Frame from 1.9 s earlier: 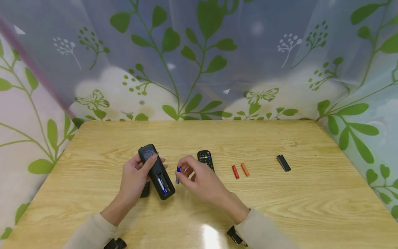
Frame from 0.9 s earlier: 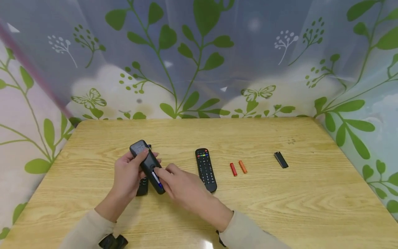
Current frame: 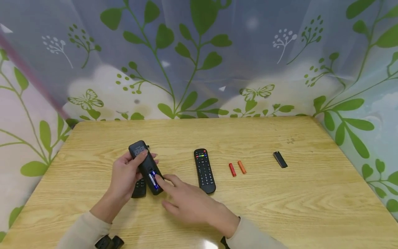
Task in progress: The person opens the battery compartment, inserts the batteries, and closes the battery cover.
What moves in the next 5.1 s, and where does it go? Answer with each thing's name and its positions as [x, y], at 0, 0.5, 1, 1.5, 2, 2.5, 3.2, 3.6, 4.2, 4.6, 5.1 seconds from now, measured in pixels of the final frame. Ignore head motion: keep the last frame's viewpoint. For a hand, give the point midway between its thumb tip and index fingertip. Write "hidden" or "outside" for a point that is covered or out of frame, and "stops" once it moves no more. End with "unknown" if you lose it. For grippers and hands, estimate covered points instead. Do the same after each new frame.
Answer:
rectangular black battery cover: [280, 160] [280, 160] [280, 160] [280, 160] [277, 159] [265, 157] [191, 168] [166, 175] [161, 179] stops
right hand: [161, 184] [201, 158] [247, 143] [270, 149] [270, 154] [257, 150] [189, 162] [165, 171] [160, 175] stops

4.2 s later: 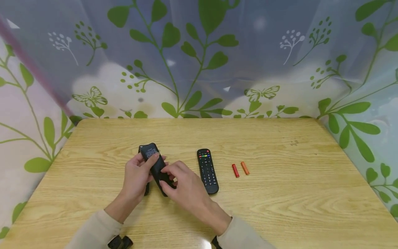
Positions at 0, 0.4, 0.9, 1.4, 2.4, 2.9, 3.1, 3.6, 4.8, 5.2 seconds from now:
black remote with white buttons: [157, 169] [157, 170] [157, 170] [159, 174] [161, 177] [160, 177] [160, 178] [159, 178] [159, 173] [153, 168]
rectangular black battery cover: [166, 179] [165, 179] [166, 179] [168, 187] [166, 189] [165, 190] [165, 191] [166, 191] [166, 187] [160, 179]

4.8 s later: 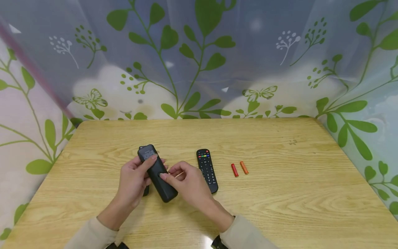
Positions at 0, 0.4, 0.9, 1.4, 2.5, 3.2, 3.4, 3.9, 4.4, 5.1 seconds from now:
black remote with white buttons: [158, 173] [152, 167] [160, 169] [167, 168] [173, 177] [178, 178] stops
rectangular black battery cover: [165, 186] [160, 178] hidden hidden hidden hidden hidden hidden hidden hidden
left hand: [158, 152] [153, 150] [158, 152] [163, 152] [169, 167] [165, 162] [165, 157] [180, 151] [196, 156] [198, 161]
right hand: [167, 172] [159, 176] [164, 173] [169, 169] [176, 173] [179, 172] [184, 165] [211, 154] [217, 157] [208, 172]

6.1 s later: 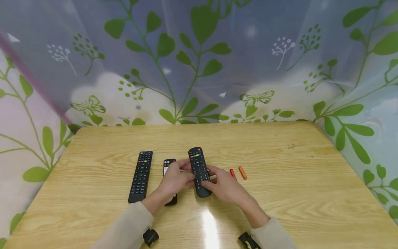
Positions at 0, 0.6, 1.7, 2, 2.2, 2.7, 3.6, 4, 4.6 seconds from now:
rounded black remote: [200, 172] [200, 170] [195, 162] [194, 163] [193, 164] [190, 165] [191, 167] [191, 169] [192, 172]
left hand: [194, 165] [193, 161] [193, 144] [192, 145] [191, 146] [190, 147] [192, 150] [193, 152] [194, 153]
right hand: [201, 171] [203, 170] [197, 169] [196, 170] [195, 172] [194, 174] [195, 177] [194, 179] [193, 182]

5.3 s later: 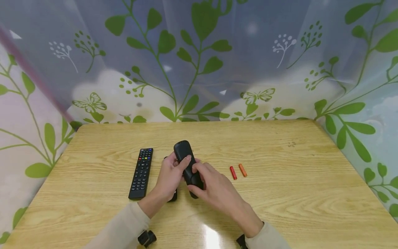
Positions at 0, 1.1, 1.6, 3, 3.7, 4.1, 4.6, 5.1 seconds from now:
rounded black battery cover: [195, 183] [205, 176] [234, 163] [280, 153] [281, 156] [282, 161] stops
right hand: [191, 177] [199, 171] [227, 156] [273, 151] [274, 155] [272, 153] [248, 156] [238, 165]

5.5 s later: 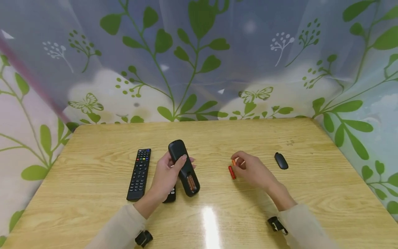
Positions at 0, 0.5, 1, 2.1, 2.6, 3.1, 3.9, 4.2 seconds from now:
orange battery: [234, 164] [203, 178] [195, 180] [194, 186] [195, 190] [195, 192] [197, 182] [190, 184]
right hand: [231, 162] [201, 173] [192, 177] [192, 179] [194, 183] [194, 184] [195, 178] [191, 183]

